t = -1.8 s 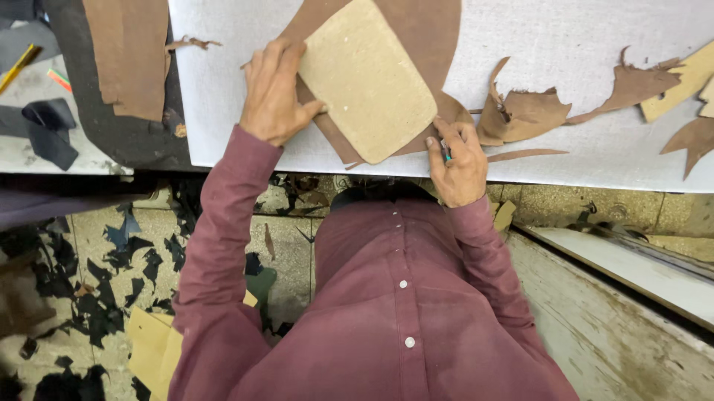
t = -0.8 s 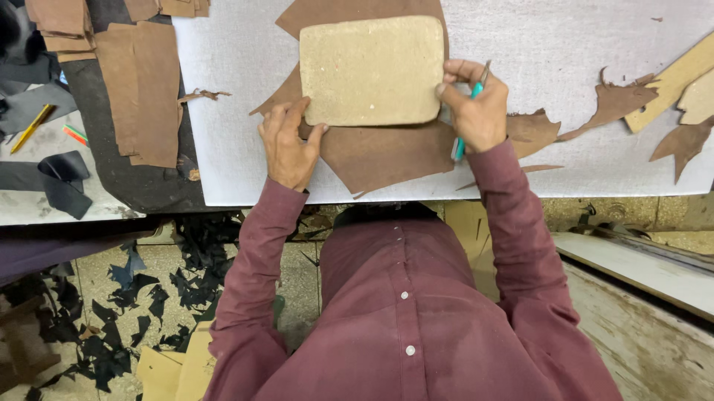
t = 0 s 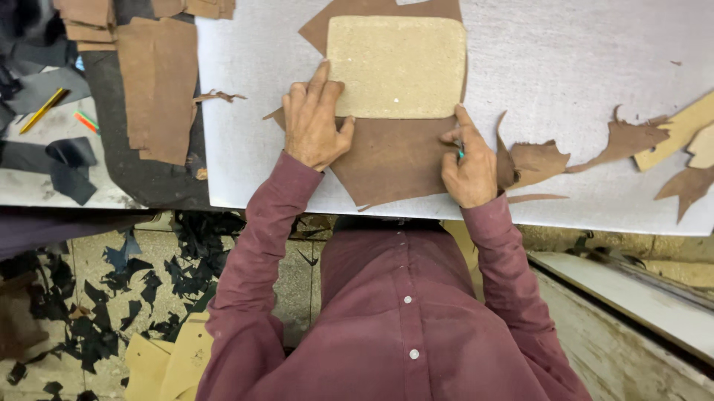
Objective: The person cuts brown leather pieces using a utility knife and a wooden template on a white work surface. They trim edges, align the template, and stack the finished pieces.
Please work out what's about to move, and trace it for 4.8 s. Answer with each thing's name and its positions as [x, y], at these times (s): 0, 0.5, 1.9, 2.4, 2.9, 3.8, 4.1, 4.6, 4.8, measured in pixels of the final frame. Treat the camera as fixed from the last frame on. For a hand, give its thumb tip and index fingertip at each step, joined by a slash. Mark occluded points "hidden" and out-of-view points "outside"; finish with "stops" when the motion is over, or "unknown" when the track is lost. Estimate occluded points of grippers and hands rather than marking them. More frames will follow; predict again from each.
teal utility knife: [460, 153] [452, 142] [468, 133] [466, 135] [458, 144] [546, 177] [457, 257] [450, 242] [438, 242]
left hand: [347, 122]/[338, 88] [349, 122]/[334, 91] [353, 113]/[329, 71] [354, 120]/[329, 73] [352, 128]/[327, 79] [363, 170]/[334, 127] [379, 245]/[365, 212] [388, 294]/[383, 277] [386, 286]/[371, 268]
right hand: [457, 154]/[455, 123] [454, 150]/[451, 122] [465, 135]/[465, 122] [465, 135]/[463, 126] [460, 142]/[459, 133] [517, 163]/[518, 149] [445, 238]/[442, 235] [448, 244]/[448, 226] [443, 252]/[442, 232]

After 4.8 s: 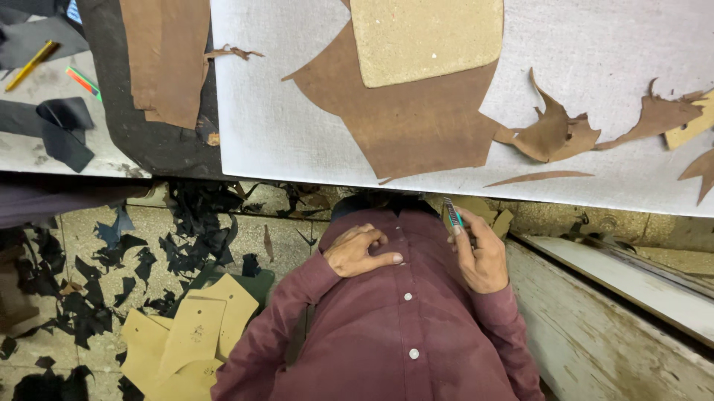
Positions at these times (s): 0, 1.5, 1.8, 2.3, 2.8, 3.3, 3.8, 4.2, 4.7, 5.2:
rounded rectangular wooden template: [427, 30] [424, 22] [420, 25] [422, 21] [445, 33] [446, 38] [439, 47] [429, 40] [427, 39] [432, 42]
teal utility knife: [454, 219] outside outside [546, 100] [489, 118] [443, 133] [386, 150] [439, 106] [565, 75] [523, 90]
left hand: [398, 263]/[381, 245] [438, 74]/[418, 21] [433, 74]/[430, 10] [432, 70]/[432, 3] [442, 13]/[473, 6] [435, 32]/[474, 17] [416, 43]/[462, 12] [406, 35]/[457, 6] [380, 31]/[453, 4] [408, 114]/[429, 21]
right hand: [459, 230]/[459, 209] outside outside [536, 100]/[543, 85] [364, 44]/[366, 24] [369, 85]/[369, 59] [400, 141]/[386, 111] [418, 115]/[408, 100] [551, 64]/[537, 55] [508, 69]/[531, 56]

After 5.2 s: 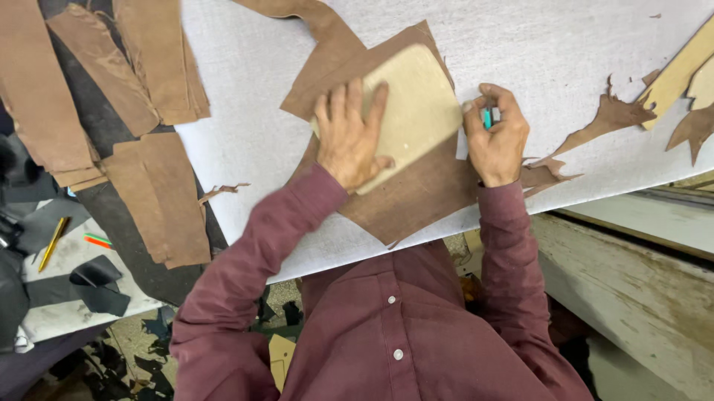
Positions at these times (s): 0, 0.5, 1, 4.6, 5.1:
rounded rectangular wooden template: [390, 117] [404, 188] stops
teal utility knife: [489, 117] [481, 74] [515, 72] [415, 131] [410, 121]
rectangular brown leather panel: [374, 67] [400, 85] [427, 97] hidden hidden
left hand: [391, 167]/[381, 89] [381, 150]/[324, 71] [408, 101]/[393, 32] unknown
right hand: [468, 103]/[485, 85] [465, 71]/[479, 70] [468, 74]/[471, 43] [403, 125]/[408, 108] [400, 119]/[412, 98]

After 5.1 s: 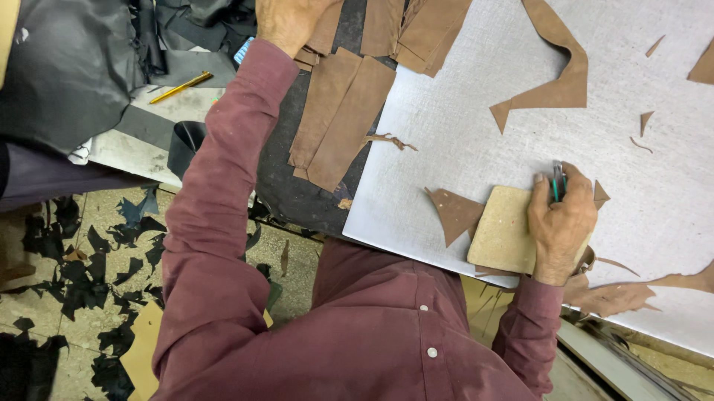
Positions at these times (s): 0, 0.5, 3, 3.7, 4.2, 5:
teal utility knife: [557, 184] [565, 160] stops
brown leather strip: hidden hidden [425, 61] [465, 182] hidden hidden
dark brown leather strip: [350, 125] [350, 125] [350, 125] [350, 125] [361, 104] [377, 147]
right hand: [544, 177]/[568, 166] [476, 188]/[500, 166] [448, 209]/[451, 187] [477, 212]/[450, 199] [462, 213]/[466, 191] [453, 217]/[462, 194]

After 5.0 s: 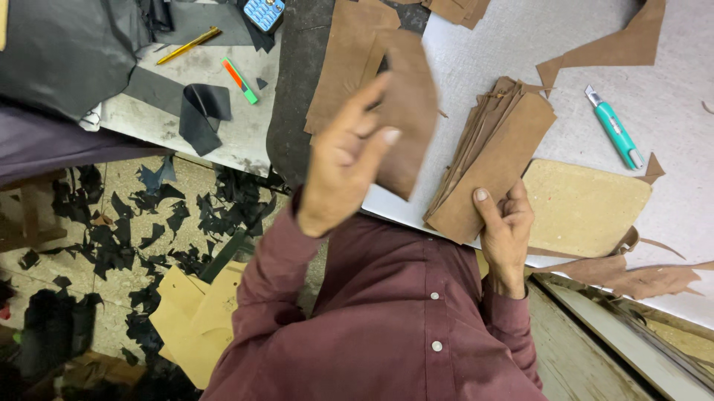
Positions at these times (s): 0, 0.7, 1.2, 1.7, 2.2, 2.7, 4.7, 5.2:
stack of long leather strips: [491, 162] [489, 167] [514, 213] [558, 171] [516, 174] [518, 169] hidden outside
dark brown leather strip: [406, 114] [496, 159] hidden hidden hidden hidden hidden hidden
stack of short leather strips: [457, 11] [457, 11] outside outside outside [540, 144] hidden hidden
left hand: [395, 136]/[390, 75] [454, 178]/[450, 116] outside outside outside [527, 146]/[532, 92] [466, 143]/[461, 120] [474, 135]/[469, 116]
right hand: [482, 192]/[492, 166] [489, 193]/[494, 173] [525, 231]/[525, 203] [545, 198]/[560, 170] [518, 192]/[521, 174] [544, 194]/[525, 160] unknown

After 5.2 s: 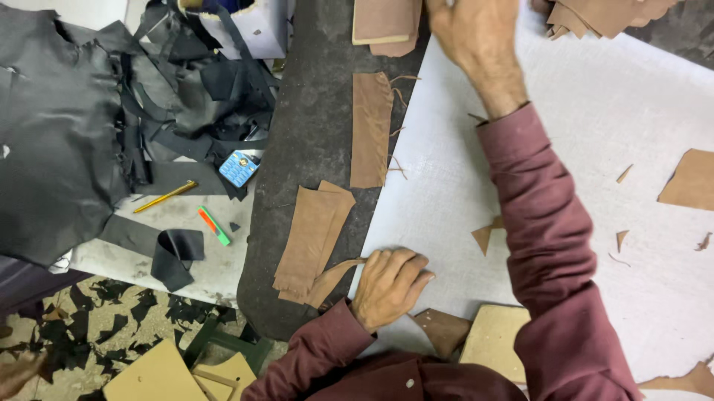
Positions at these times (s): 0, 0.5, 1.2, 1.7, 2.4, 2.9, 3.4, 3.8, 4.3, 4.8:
rounded rectangular wooden template: [496, 343] [496, 343] [513, 336] [508, 328] [431, 247] [445, 239] stops
teal utility knife: [548, 282] [548, 282] [548, 282] [537, 268] outside [584, 375] [700, 394] outside outside outside
irregular brown leather sheet: [443, 331] [443, 331] [443, 331] [443, 331] [443, 331] [518, 347] [566, 350] [595, 349] [558, 343] [531, 327]
left hand: [429, 275]/[423, 260] [423, 271]/[419, 261] [451, 332]/[458, 314] [465, 324]/[443, 288] [418, 301]/[398, 268] [463, 280]/[468, 272] [479, 319]/[479, 311] [485, 323]/[477, 291] [449, 313]/[444, 302] [422, 302]/[423, 275]

